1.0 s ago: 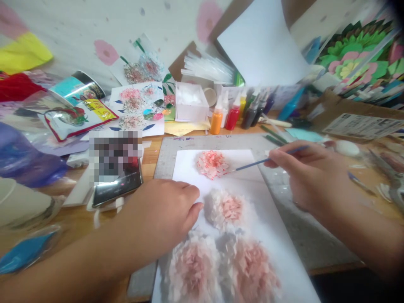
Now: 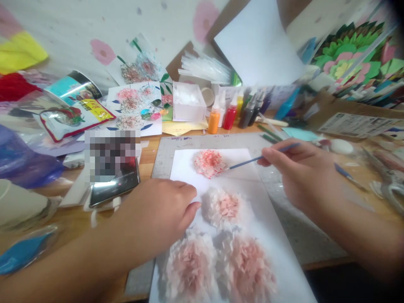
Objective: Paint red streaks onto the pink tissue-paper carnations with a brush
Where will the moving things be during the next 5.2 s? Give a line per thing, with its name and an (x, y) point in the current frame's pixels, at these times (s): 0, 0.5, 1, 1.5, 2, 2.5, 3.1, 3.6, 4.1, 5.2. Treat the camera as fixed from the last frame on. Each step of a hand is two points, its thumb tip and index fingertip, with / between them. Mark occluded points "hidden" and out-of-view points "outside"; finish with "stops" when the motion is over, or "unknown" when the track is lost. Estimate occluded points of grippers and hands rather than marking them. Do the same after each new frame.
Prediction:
thin blue paintbrush: (260, 157) (260, 158) (261, 158) (259, 158) (259, 155) (262, 155) (363, 160) (385, 183) (327, 152) (260, 156)
right hand: (260, 149)/(267, 154) (260, 149)/(267, 154) (260, 149)/(266, 157) (260, 146)/(267, 157) (260, 147)/(266, 155) (264, 148)/(267, 154) (371, 143)/(379, 151) (383, 170)/(389, 178) (348, 134)/(347, 144) (259, 149)/(263, 156)

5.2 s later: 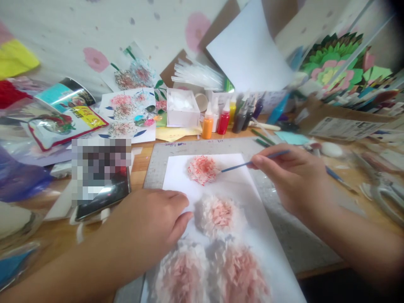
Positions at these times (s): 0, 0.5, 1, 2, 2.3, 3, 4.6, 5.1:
thin blue paintbrush: (251, 162) (255, 164) (248, 165) (247, 172) (248, 173) (252, 169) (378, 185) (330, 176)
right hand: (250, 156)/(254, 162) (255, 158)/(259, 162) (247, 161)/(252, 164) (244, 173)/(248, 174) (244, 175)/(249, 176) (252, 165)/(255, 168) (371, 167)/(378, 173) unknown

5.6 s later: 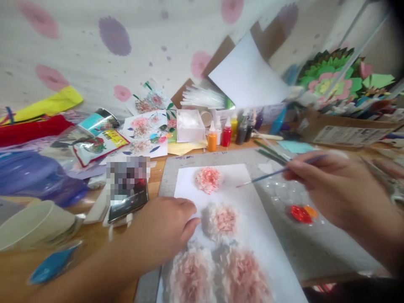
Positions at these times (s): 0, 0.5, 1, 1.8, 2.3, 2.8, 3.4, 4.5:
thin blue paintbrush: (285, 177) (253, 171) (252, 172) (252, 173) (256, 169) (254, 173) (254, 171) (251, 171)

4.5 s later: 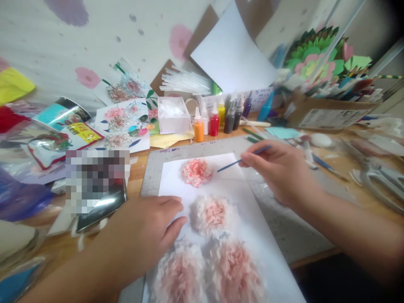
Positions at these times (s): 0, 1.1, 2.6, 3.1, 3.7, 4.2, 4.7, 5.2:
thin blue paintbrush: (240, 160) (241, 160) (247, 161) (246, 161) (246, 163) (246, 161) (248, 160) (250, 161)
right hand: (239, 154)/(245, 159) (240, 154)/(247, 158) (248, 155)/(255, 160) (246, 155)/(251, 161) (245, 157)/(251, 163) (246, 156)/(251, 160) stops

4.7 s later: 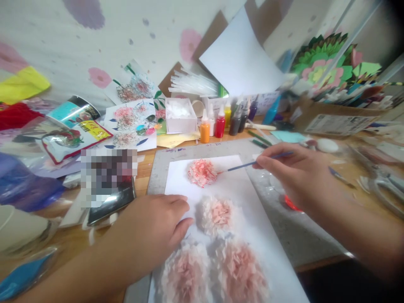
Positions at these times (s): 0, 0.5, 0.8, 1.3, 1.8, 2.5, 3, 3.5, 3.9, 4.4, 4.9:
right hand: (256, 158)/(262, 162) (256, 157)/(261, 163) (255, 156)/(261, 162) (253, 159)/(258, 163) (254, 160)/(258, 165) (252, 160)/(256, 162) (258, 155)/(261, 160) (255, 160)/(257, 163) (255, 160)/(257, 165) (255, 163)/(256, 169) (261, 162)/(263, 167)

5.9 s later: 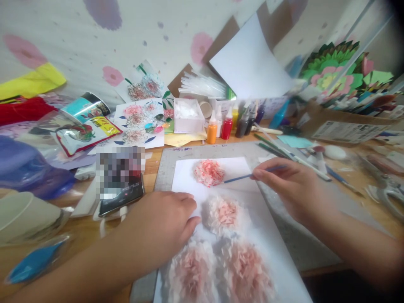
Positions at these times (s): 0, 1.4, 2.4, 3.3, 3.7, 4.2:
left hand: (195, 215)/(191, 217) (195, 215)/(190, 217) (194, 215)/(191, 217) (195, 215)/(190, 219) (196, 216)/(188, 222) (196, 220)/(186, 226)
right hand: (251, 171)/(256, 174) (252, 164)/(256, 171) (251, 161)/(256, 169) (251, 160)/(257, 169) (250, 165)/(253, 170) (250, 170)/(253, 170)

